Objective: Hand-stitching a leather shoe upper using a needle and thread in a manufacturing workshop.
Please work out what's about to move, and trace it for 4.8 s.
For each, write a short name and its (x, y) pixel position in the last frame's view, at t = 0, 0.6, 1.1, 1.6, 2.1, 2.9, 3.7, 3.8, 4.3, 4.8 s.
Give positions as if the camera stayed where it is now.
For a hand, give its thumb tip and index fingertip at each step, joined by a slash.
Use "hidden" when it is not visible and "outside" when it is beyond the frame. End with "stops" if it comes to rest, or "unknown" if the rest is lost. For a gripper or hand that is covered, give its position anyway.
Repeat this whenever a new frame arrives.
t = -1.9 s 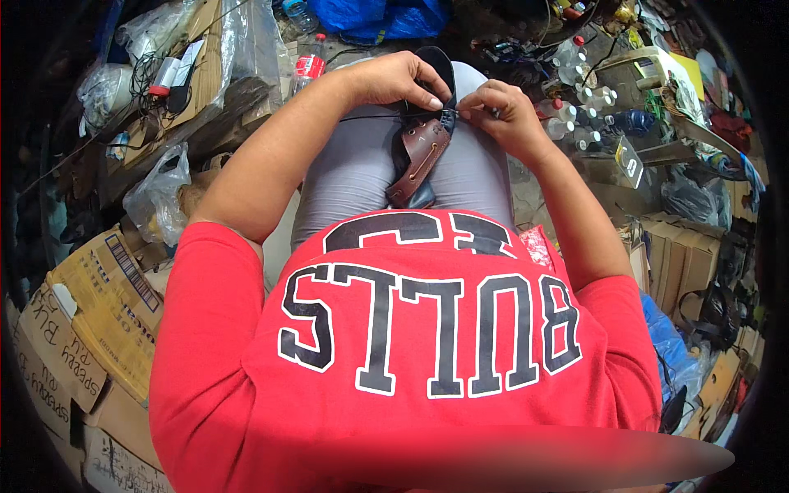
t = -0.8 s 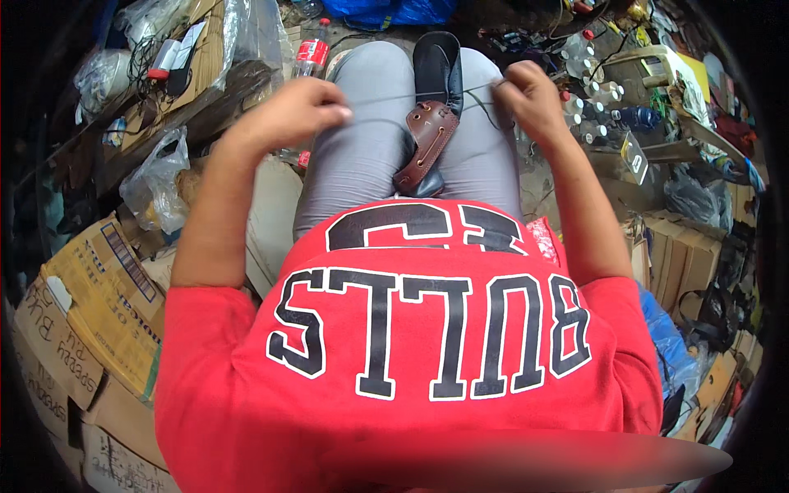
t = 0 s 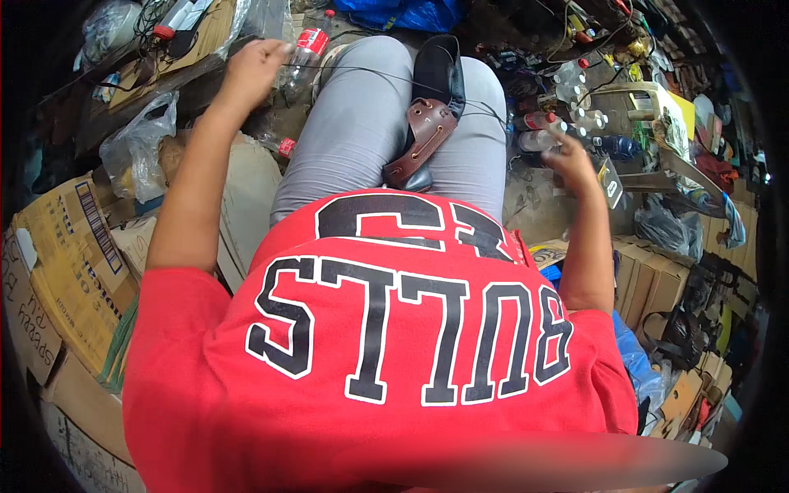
black and brown leather shoe upper: (430, 116) (454, 102) (453, 104) (452, 104) (441, 98) stops
black thread with needles: (475, 104) (492, 122) (472, 116) (471, 124) (470, 86) (486, 123) (467, 77) (464, 81) (483, 97) (480, 113)
left hand: (297, 42)/(291, 47) (427, 147)/(430, 115) (406, 137)/(410, 124) (425, 141)/(426, 124) (458, 81)/(450, 70) (477, 95)/(471, 78) (421, 83)/(422, 65) (417, 84)/(418, 67) (463, 84)/(470, 66) (464, 87)/(468, 80)
right hand: (540, 153)/(546, 129) (472, 87)/(493, 93) (472, 94)/(501, 108) (467, 94)/(490, 98) (479, 86)/(484, 73) (505, 133)/(507, 130) (464, 79)/(475, 74) (456, 91)/(473, 87) (501, 100)/(499, 97) (495, 109)/(490, 100)

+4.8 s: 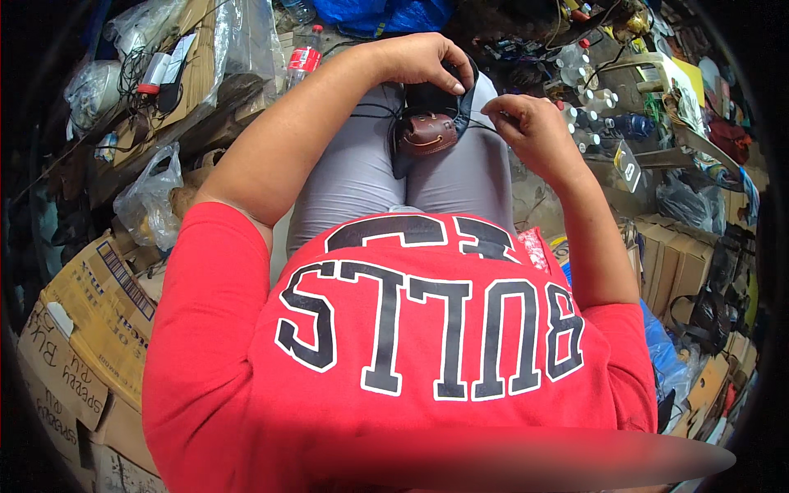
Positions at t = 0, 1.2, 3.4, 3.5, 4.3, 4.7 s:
black thread with needles: (481, 123) (474, 120) (462, 111) stops
left hand: (460, 98)/(464, 88) (453, 101)/(468, 92) (400, 96)/(414, 91) (408, 97)/(423, 92) (419, 102)/(436, 101) (434, 98)/(448, 94)
right hand: (495, 119)/(489, 109) (491, 129)/(478, 115) (489, 130)/(472, 114) (491, 128)/(473, 112) (494, 122)/(468, 108) (493, 121)/(465, 106)

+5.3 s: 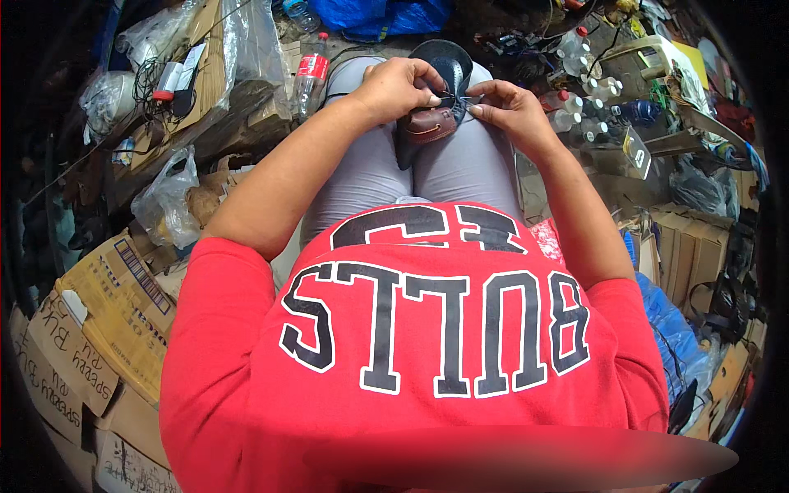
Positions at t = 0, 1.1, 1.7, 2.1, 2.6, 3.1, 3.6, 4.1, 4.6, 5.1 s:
black thread with needles: (466, 100) (487, 111) (464, 90) (482, 106) (480, 109) (484, 108) (485, 109) (483, 110) (481, 104) (470, 103)
left hand: (437, 102)/(439, 91) (439, 92)/(440, 88) (438, 96)/(439, 91) (313, 64)/(316, 63) (319, 95)/(322, 86) (191, 86)/(189, 67) (350, 102)/(349, 107) (242, 97)/(241, 91) (453, 93)/(457, 73) (450, 100)/(460, 91)
right hand: (471, 110)/(467, 96) (514, 115)/(519, 117) (479, 104)/(482, 99) (556, 98)/(555, 99) (542, 128)/(535, 119) (618, 162)/(618, 143) (517, 125)/(517, 132) (585, 123)/(581, 116) (489, 99)/(482, 93) (482, 114)/(474, 102)

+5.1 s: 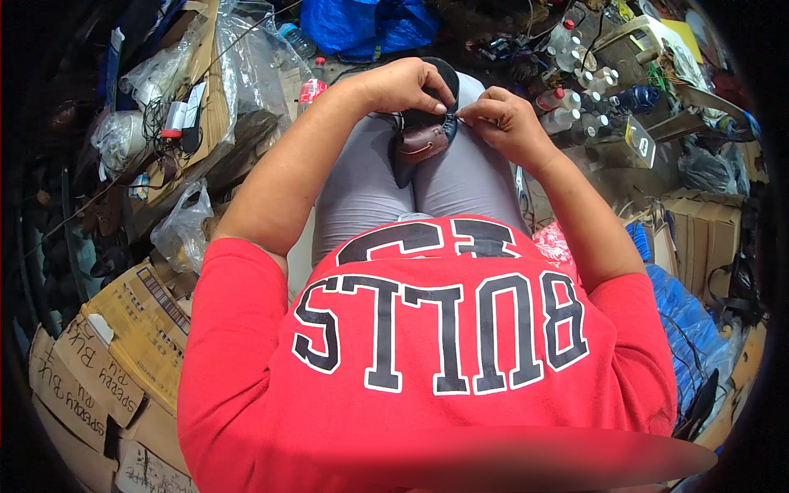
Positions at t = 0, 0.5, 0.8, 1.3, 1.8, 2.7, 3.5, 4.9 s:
black thread with needles: (459, 116) (456, 111) (456, 113) (476, 106) (477, 114) (471, 123) (476, 121) (451, 110)
left hand: (440, 116)/(449, 105) (433, 106)/(446, 87) (427, 102)/(431, 72) (282, 53)/(294, 77) (275, 67)/(286, 85) (459, 99)/(448, 67) (450, 94)/(453, 88) (390, 112)/(400, 104)
right hand: (472, 125)/(462, 115) (467, 115)/(459, 111) (460, 104)/(458, 105) (549, 75)/(527, 80) (561, 124)/(555, 128) (485, 130)/(507, 138) (492, 115)/(477, 107) (481, 133)/(461, 114)

